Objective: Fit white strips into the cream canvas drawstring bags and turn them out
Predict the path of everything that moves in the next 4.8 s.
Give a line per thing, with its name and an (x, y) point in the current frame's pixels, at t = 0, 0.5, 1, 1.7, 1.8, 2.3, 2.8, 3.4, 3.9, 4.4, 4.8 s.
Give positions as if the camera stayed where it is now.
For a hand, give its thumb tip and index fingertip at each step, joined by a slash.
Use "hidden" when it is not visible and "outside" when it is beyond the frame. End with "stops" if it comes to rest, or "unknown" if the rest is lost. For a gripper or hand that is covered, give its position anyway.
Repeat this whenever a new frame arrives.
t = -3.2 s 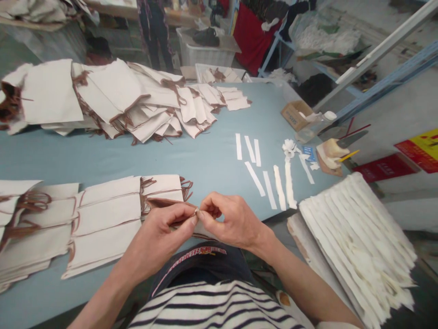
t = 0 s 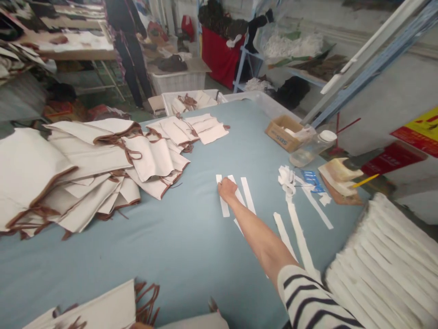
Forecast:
white strip: (223, 197) (198, 222) hidden hidden hidden hidden hidden hidden hidden hidden hidden
right hand: (217, 184)/(221, 181) (205, 213)/(209, 217) unknown

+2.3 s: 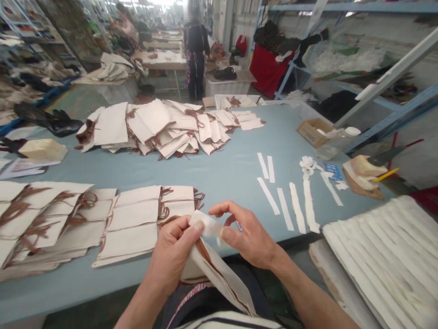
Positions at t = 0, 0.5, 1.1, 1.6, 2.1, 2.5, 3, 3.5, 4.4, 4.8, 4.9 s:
cream canvas drawstring bag with brown lining: (209, 267) (216, 270) (213, 257) (217, 261) (214, 257) (199, 249) (189, 222) (193, 219) (187, 229) stops
white strip: (207, 226) (206, 225) (208, 219) (215, 219) (222, 211) (212, 220) (198, 208) (205, 198) (198, 208) (198, 214) (198, 215)
left hand: (205, 222)/(205, 232) (211, 229)/(213, 238) (213, 221)/(212, 240) (185, 221)/(219, 225) (209, 240)/(202, 241) (193, 236)/(197, 250) (187, 207)/(195, 214) (193, 201)/(203, 207) (189, 212)/(195, 217) (183, 214)/(187, 224) (182, 216)/(186, 226)
right hand: (213, 229)/(209, 218) (209, 231)/(211, 234) (219, 224)/(214, 225) (211, 226)/(213, 220) (223, 209)/(221, 223) (209, 220)/(213, 234) (201, 202)/(206, 216) (201, 194)/(205, 205) (193, 204)/(199, 214) (188, 207)/(199, 216) (187, 210)/(199, 218)

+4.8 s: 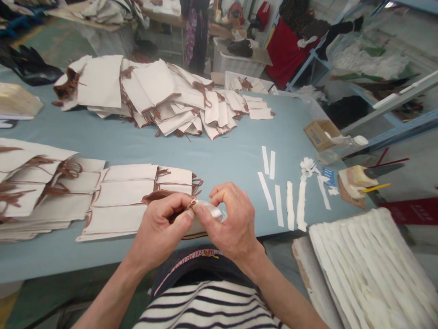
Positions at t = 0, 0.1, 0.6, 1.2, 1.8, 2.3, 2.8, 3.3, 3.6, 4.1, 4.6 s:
cream canvas drawstring bag with brown lining: (194, 228) (194, 228) (198, 234) (199, 229) (213, 228) (227, 233) (230, 245) (235, 255) (245, 259) (244, 247) (243, 230)
white strip: (211, 210) (210, 211) (210, 244) (216, 229) (220, 226) (216, 234) (222, 243) (230, 253) (234, 257) (247, 266) (243, 243)
left hand: (193, 209)/(196, 220) (192, 211)/(194, 222) (193, 219)/(194, 232) (194, 199)/(203, 214) (196, 197)/(204, 203) (194, 207)/(214, 206) (196, 209)/(210, 210) (210, 222)/(207, 234) (219, 223)/(214, 239) (224, 230)/(211, 250) (221, 209)/(209, 227)
right hand: (199, 201)/(211, 212) (198, 204)/(211, 214) (194, 215)/(214, 217) (202, 201)/(194, 181) (210, 202)/(225, 200) (207, 209)/(219, 209) (222, 214)/(221, 219) (235, 218)/(229, 226) (235, 219)/(232, 232) (234, 228)/(232, 233) (222, 213)/(243, 213)

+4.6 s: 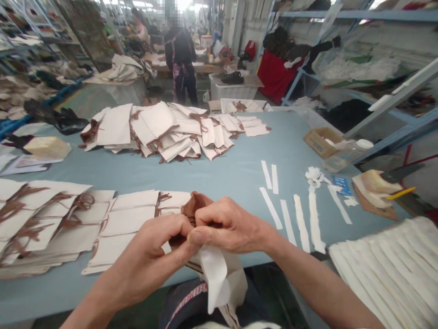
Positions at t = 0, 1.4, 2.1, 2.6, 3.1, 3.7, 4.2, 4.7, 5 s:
cream canvas drawstring bag with brown lining: (216, 260) (204, 243) (203, 241) (199, 241) (199, 248) (185, 263) (173, 281) (173, 305) (183, 305)
left hand: (197, 238)/(186, 257) (200, 218)/(199, 234) (201, 211)/(194, 225) (196, 218)/(195, 231) (191, 210)/(187, 225) (180, 231)/(180, 243) (177, 242)/(175, 254) (180, 266)/(174, 272) (185, 269)/(183, 283)
right hand: (189, 243)/(217, 241) (198, 224)/(211, 222) (201, 212)/(209, 215) (199, 218)/(204, 219) (195, 219)/(200, 219) (189, 231)/(190, 233) (183, 238)/(183, 247) (186, 256)/(185, 268) (201, 257)/(198, 265)

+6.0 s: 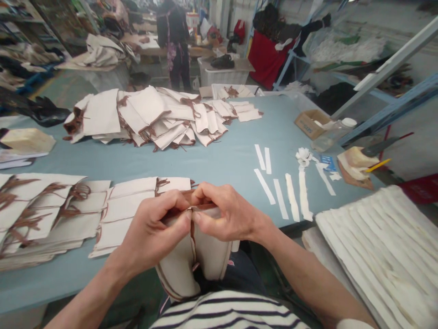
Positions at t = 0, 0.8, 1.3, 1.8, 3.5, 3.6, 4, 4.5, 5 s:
cream canvas drawstring bag with brown lining: (194, 247) (197, 225) (197, 214) (194, 212) (209, 208) (212, 205) (212, 188) (205, 200) (196, 202)
white strip: (235, 246) (239, 229) (237, 217) (230, 215) hidden hidden (242, 181) (230, 188) hidden
left hand: (187, 212)/(185, 225) (173, 209)/(201, 201) (172, 199)/(197, 186) (174, 199)/(181, 193) unknown
right hand: (197, 217)/(199, 211) (203, 210)/(202, 209) (196, 191)/(197, 196) (196, 196)/(193, 199) (195, 197)/(204, 198) (206, 184)/(212, 191) (221, 162)/(228, 172) (218, 172)/(222, 180) (188, 191)/(206, 179)

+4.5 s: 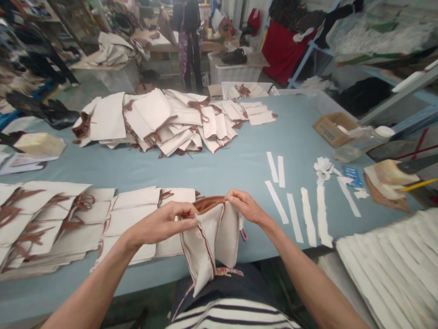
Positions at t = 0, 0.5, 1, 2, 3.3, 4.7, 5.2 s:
cream canvas drawstring bag with brown lining: (210, 236) (199, 274) (183, 312) (184, 318) (170, 289) hidden hidden
white strip: (276, 202) (276, 202) (276, 202) (276, 202) (276, 202) (276, 202) (271, 186)
left hand: (202, 222)/(197, 229) (205, 241)/(191, 248) (188, 261)/(183, 276) (174, 272)/(175, 289) (171, 230)/(165, 241) unknown
right hand: (227, 197)/(231, 204) (188, 259)/(213, 229) (185, 272)/(203, 262) (182, 275)/(185, 274) (174, 237)/(177, 228) (251, 194)/(250, 196) (268, 183)/(272, 182)

